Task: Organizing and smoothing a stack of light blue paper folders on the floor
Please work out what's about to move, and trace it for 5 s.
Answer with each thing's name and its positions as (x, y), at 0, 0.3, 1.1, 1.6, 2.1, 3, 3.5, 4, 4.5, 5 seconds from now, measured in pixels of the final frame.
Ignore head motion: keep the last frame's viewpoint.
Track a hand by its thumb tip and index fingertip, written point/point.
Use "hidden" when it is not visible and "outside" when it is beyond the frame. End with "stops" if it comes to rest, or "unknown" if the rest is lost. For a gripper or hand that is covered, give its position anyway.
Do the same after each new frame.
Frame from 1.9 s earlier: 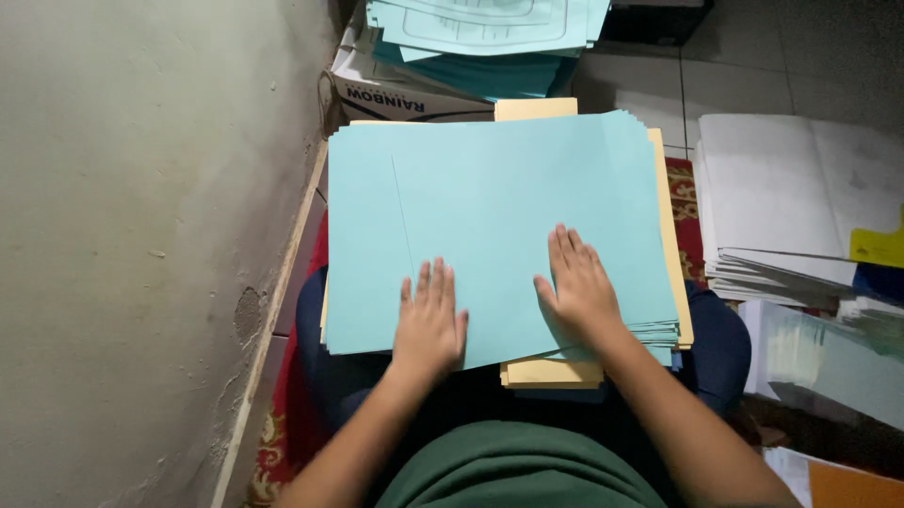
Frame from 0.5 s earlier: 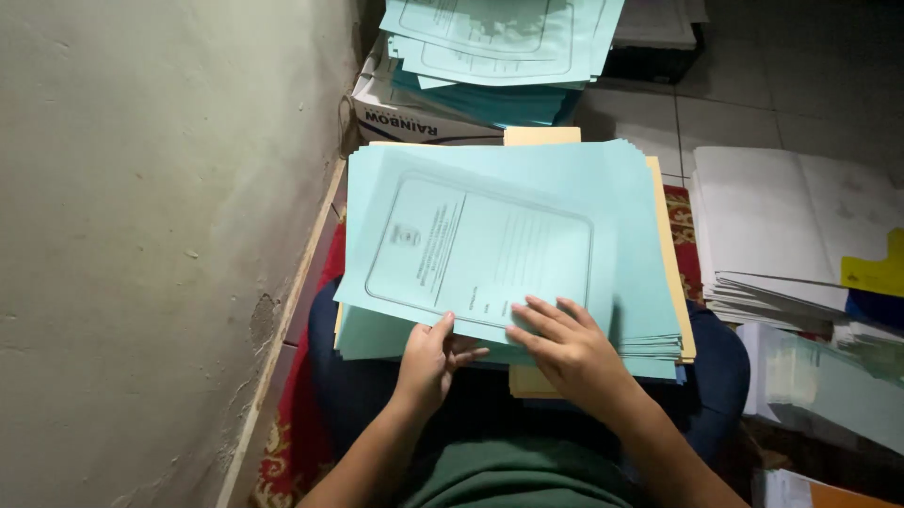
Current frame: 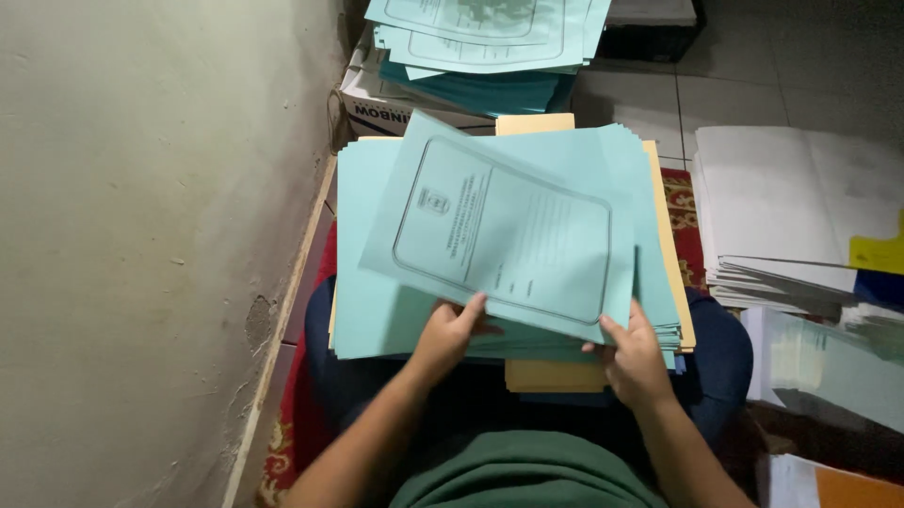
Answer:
light blue printed paper folder: (508, 233) (541, 174) outside outside hidden hidden hidden hidden hidden hidden
left hand: (486, 305)/(484, 301) (484, 285)/(459, 254) (473, 258)/(471, 229) (478, 264)/(475, 234) (479, 275)/(472, 235) (469, 274)/(467, 242) stops
right hand: (603, 318)/(608, 290) (619, 239)/(635, 215) (578, 21)/(576, 32) (593, 273)/(604, 249) (599, 276)/(639, 251) (606, 293)/(647, 266) (606, 292)/(646, 268) (607, 293)/(643, 269) stops

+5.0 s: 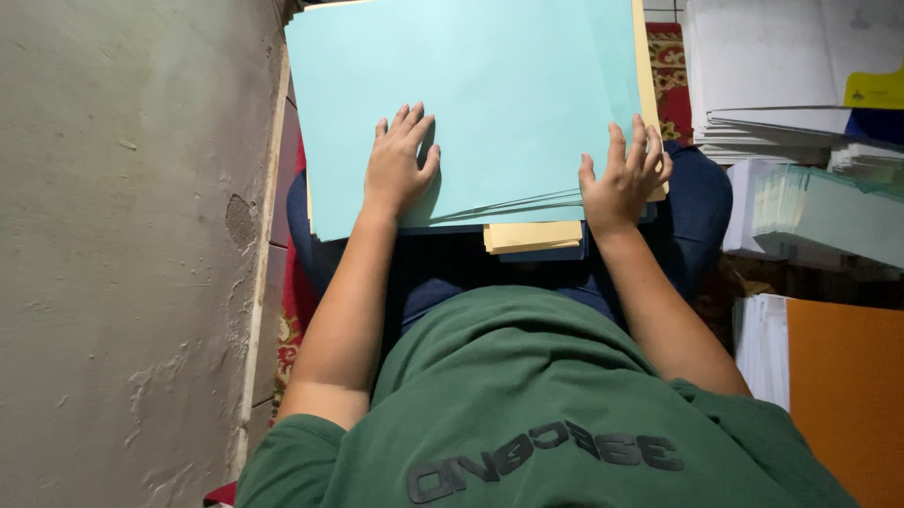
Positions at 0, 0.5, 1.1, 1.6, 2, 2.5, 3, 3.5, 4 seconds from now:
light blue printed paper folder: (463, 104) (455, 105) (457, 106) (455, 107) (457, 106) (420, 103) stops
left hand: (438, 148)/(433, 117) (438, 148)/(434, 118) (437, 149)/(434, 119) (437, 149)/(432, 118) (438, 147)/(433, 119) (551, 145)/(554, 101) (553, 167)/(551, 116) (551, 157)/(549, 108) (549, 158)/(545, 108)
right hand: (586, 156)/(613, 127) (594, 160)/(609, 130) (598, 159)/(609, 131) (602, 164)/(610, 137) (616, 150)/(621, 140) (585, 180)/(567, 145) (562, 171)/(557, 133) (557, 181)/(559, 138) (555, 135)/(558, 94)

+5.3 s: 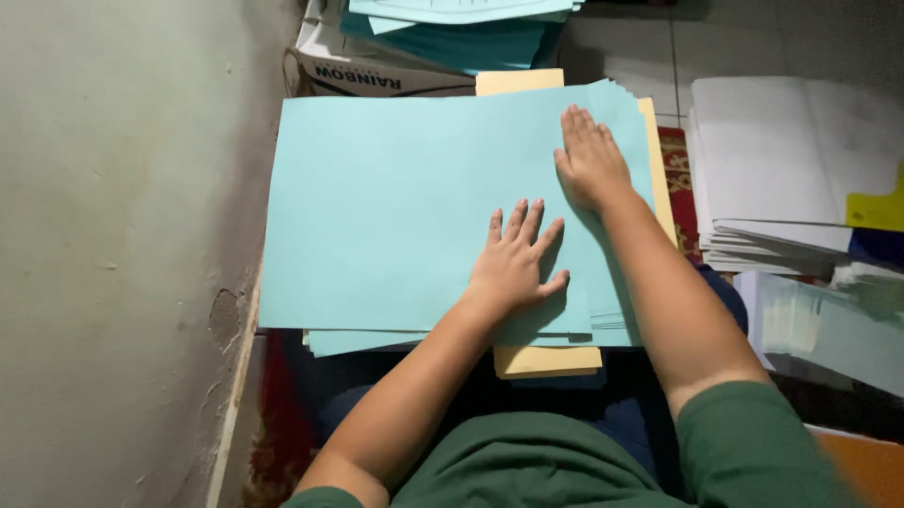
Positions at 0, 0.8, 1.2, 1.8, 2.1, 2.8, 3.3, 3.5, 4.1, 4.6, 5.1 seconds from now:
light blue printed paper folder: (431, 212) (431, 212) (434, 212) (433, 197) (466, 203) (466, 208) stops
left hand: (566, 278)/(560, 222) (566, 271)/(558, 220) (567, 272)/(560, 221) (568, 265)/(559, 217) (514, 229)/(516, 196) (334, 193)/(396, 201) (408, 233)/(370, 197) (477, 232)/(461, 197) (513, 216)/(506, 177) (505, 210)/(486, 169) (499, 208)/(480, 166)
right hand: (555, 152)/(565, 115) (567, 194)/(571, 158) (567, 192)/(573, 155) (593, 268)/(603, 243) (627, 251)/(628, 239) (525, 426)/(491, 352) (548, 289)/(544, 253) (541, 293)/(544, 250) (509, 182)/(515, 141) (528, 246)/(535, 202) (496, 136)/(502, 97)

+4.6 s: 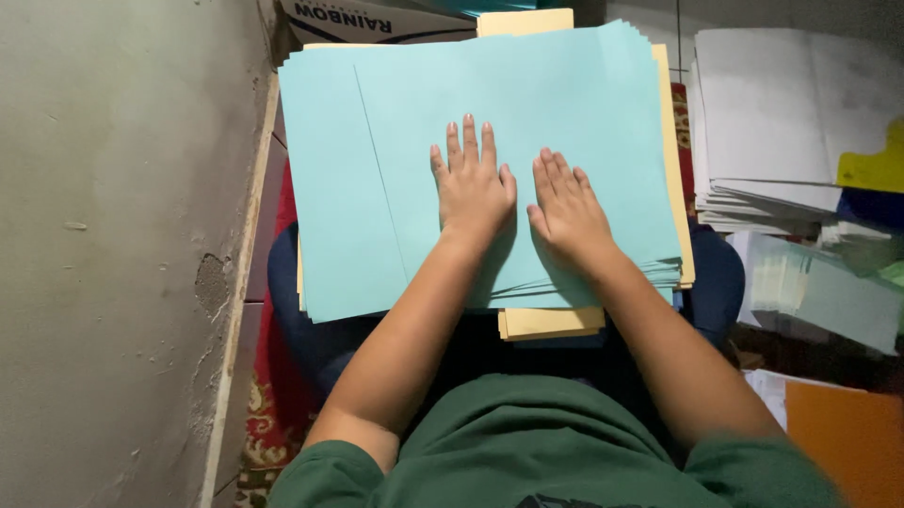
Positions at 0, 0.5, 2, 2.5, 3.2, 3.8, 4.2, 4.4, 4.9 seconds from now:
light blue printed paper folder: (463, 176) (461, 175) (462, 176) (472, 172) (465, 179) (474, 175) (472, 178) (478, 170) (536, 159)
left hand: (506, 170)/(487, 126) (500, 169)/(481, 123) (439, 166)/(378, 136) (458, 167)/(395, 132) (443, 109)/(395, 74) (467, 248)/(436, 201) (461, 313)/(458, 245) (432, 285)/(447, 274) (489, 344)/(493, 290)
right hand: (529, 210)/(536, 163) (497, 90)/(503, 45) (521, 189)/(538, 141) (518, 185)/(536, 137) (488, 121)/(508, 78) (522, 199)/(553, 157) (538, 181)/(552, 174) (562, 180)/(563, 179) (622, 192)/(617, 153)

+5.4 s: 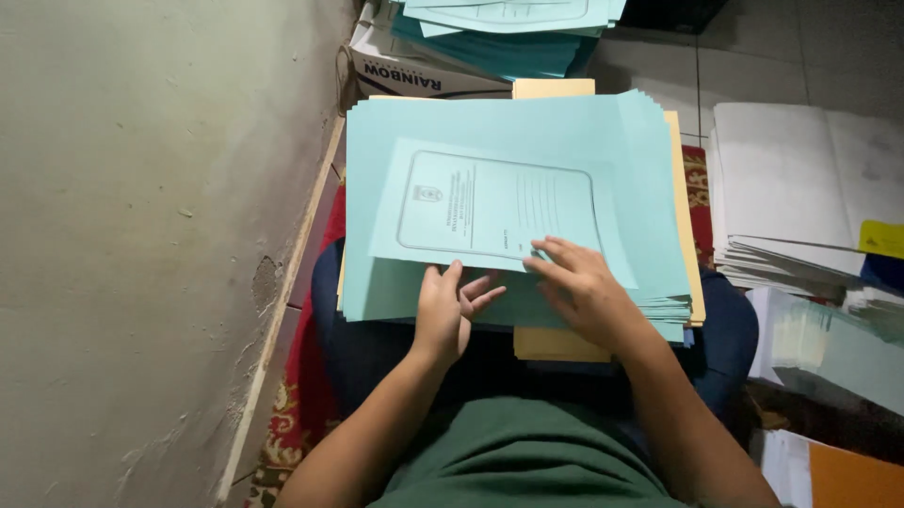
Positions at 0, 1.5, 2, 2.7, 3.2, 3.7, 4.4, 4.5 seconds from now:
light blue printed paper folder: (497, 212) (520, 11) hidden hidden hidden hidden hidden hidden
light blue printed paper folder: (508, 289) (508, 289) (508, 289) (508, 289) (508, 289) (508, 289) (508, 289) (471, 216)
left hand: (459, 255)/(440, 249) (491, 250)/(495, 240) (484, 244)/(485, 237) (475, 247)/(481, 237) (477, 245)/(481, 233) (488, 244)/(490, 235) (396, 246)/(404, 234) (362, 249)/(361, 232)
right hand: (542, 284)/(522, 259) (568, 8)/(541, 22) unknown

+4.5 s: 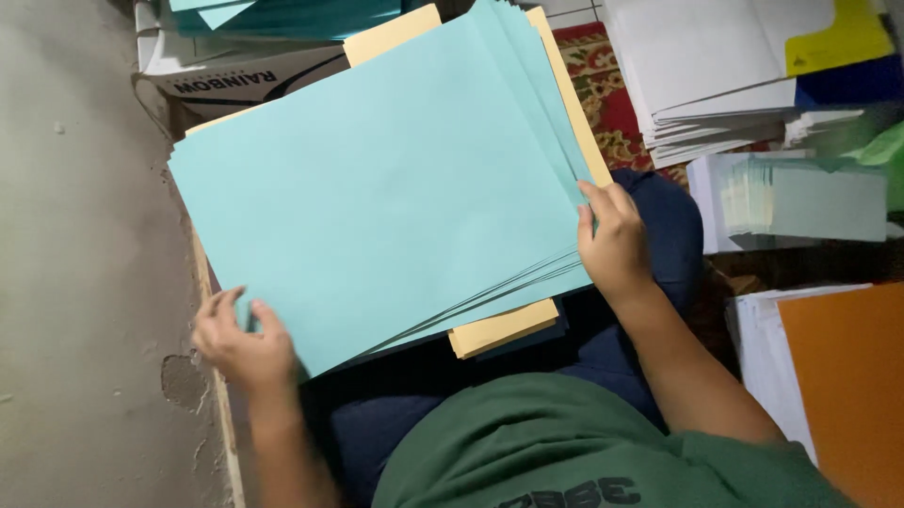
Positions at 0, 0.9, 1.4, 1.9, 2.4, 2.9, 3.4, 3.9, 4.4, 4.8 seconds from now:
light blue printed paper folder: (388, 190) (382, 189) (357, 210) (338, 201) (339, 209) (339, 209) (339, 215) stops
left hand: (261, 308)/(248, 293) (248, 310)/(226, 301) (210, 333)/(207, 333) (473, 185)/(465, 147) (469, 173)/(451, 126) stops
right hand: (582, 208)/(580, 182) (573, 207)/(572, 192) (566, 235)/(538, 193) (492, 276)/(488, 235) (507, 205)/(473, 162) (505, 191)/(470, 150) (498, 188)/(468, 146) (486, 150)/(453, 114) (460, 116)/(437, 79) (501, 226)/(484, 186)

